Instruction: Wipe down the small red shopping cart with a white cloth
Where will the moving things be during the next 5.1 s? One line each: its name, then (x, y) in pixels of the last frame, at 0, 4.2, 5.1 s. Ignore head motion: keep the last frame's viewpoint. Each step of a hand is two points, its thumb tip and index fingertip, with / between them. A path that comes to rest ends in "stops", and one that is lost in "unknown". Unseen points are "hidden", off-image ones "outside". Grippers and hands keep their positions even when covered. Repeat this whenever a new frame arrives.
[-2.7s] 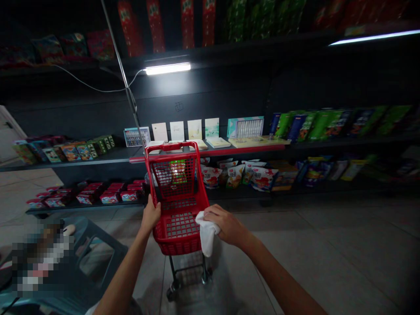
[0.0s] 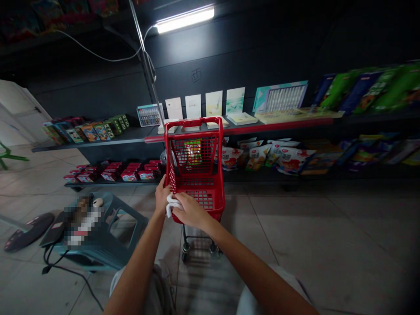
white cloth: (172, 206) hidden (197, 215)
left hand: (169, 185)/(165, 174) (181, 184)/(170, 173) (169, 181)/(168, 169)

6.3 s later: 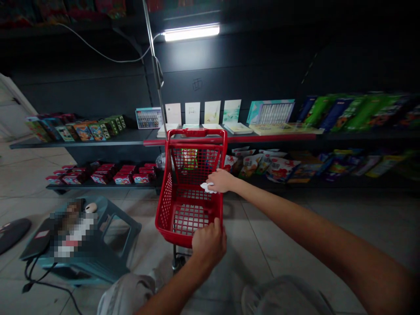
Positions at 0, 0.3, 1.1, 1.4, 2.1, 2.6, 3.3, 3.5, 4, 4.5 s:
small red shopping cart: (193, 189) (193, 190) (204, 186) (207, 186) (203, 187) (207, 185) (219, 184) (219, 184) (221, 184) (223, 182)
white cloth: (207, 187) (208, 192) (219, 183) (185, 212) (234, 167) (247, 161) (270, 178) (259, 185) (184, 198) (189, 205)
left hand: (224, 233)/(219, 230) (213, 236)/(209, 236) (198, 230)/(190, 234) (192, 229)/(184, 233) (174, 222)/(165, 226) (169, 214)/(161, 210) (172, 211)/(172, 196) (170, 211)/(174, 196) (171, 209)/(172, 195) (171, 204)/(172, 196)
right hand: (208, 186)/(211, 186) (208, 189)/(212, 189) (221, 186)/(221, 184) (192, 216)/(191, 215) (243, 171)/(234, 166) (250, 175)/(247, 168) (257, 186)/(271, 181) (248, 190)/(262, 184) (189, 211)/(185, 204) (198, 211)/(193, 208)

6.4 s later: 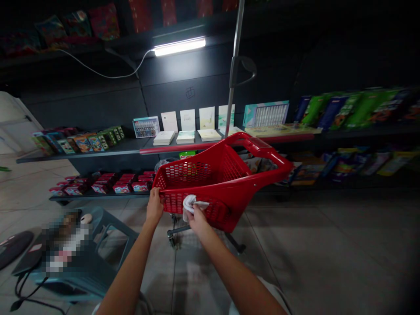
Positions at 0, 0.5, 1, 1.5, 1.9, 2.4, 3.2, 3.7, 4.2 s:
small red shopping cart: (210, 184) (209, 182) (208, 182) (211, 181) (210, 182) (210, 183) (199, 181) (189, 183) (183, 182)
white cloth: (192, 206) (234, 196) (206, 191) (197, 191) (216, 189) (210, 189) (230, 179) (214, 189) (205, 191)
left hand: (163, 198)/(162, 189) (164, 197)/(163, 189) (165, 199)/(163, 187) (166, 198)/(162, 185) (177, 198)/(176, 180) (192, 200)/(194, 183) (194, 198)/(188, 178) (206, 202)/(188, 181) (192, 203)/(178, 185)
right hand: (192, 202)/(193, 202) (236, 196)/(242, 191) (214, 194)/(207, 186) (207, 191)/(198, 186) (223, 184)/(218, 182) (223, 185)/(213, 183) (237, 175)/(236, 174) (216, 186)/(213, 182) (198, 185)/(195, 184)

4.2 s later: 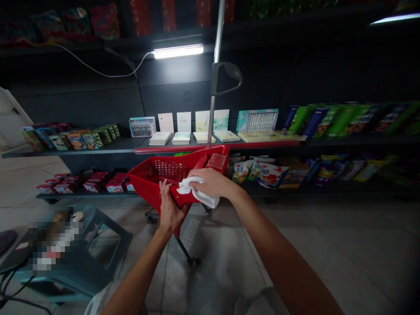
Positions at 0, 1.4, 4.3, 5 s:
small red shopping cart: (177, 182) (180, 191) (159, 193) (157, 195)
white cloth: (197, 190) (230, 138) (170, 193) hidden
left hand: (185, 202)/(172, 184) (161, 218)/(148, 195) (143, 213)/(148, 216) (120, 198)/(117, 201)
right hand: (191, 184)/(188, 183) (242, 133)/(242, 130) (167, 207)/(161, 205) unknown

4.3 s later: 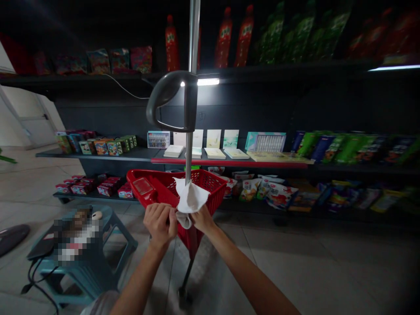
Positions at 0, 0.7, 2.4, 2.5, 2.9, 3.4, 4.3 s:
small red shopping cart: (182, 197) (180, 199) (188, 195) (188, 196) (189, 196) (192, 191) (192, 192)
white cloth: (189, 199) hidden (231, 193) (231, 193) (240, 199) (186, 201) hidden
left hand: (173, 211)/(176, 215) (150, 198)/(148, 200) (148, 184)/(138, 177) (159, 193)/(152, 188) (162, 195)/(160, 193) (166, 196)/(165, 193) (167, 195)/(166, 193)

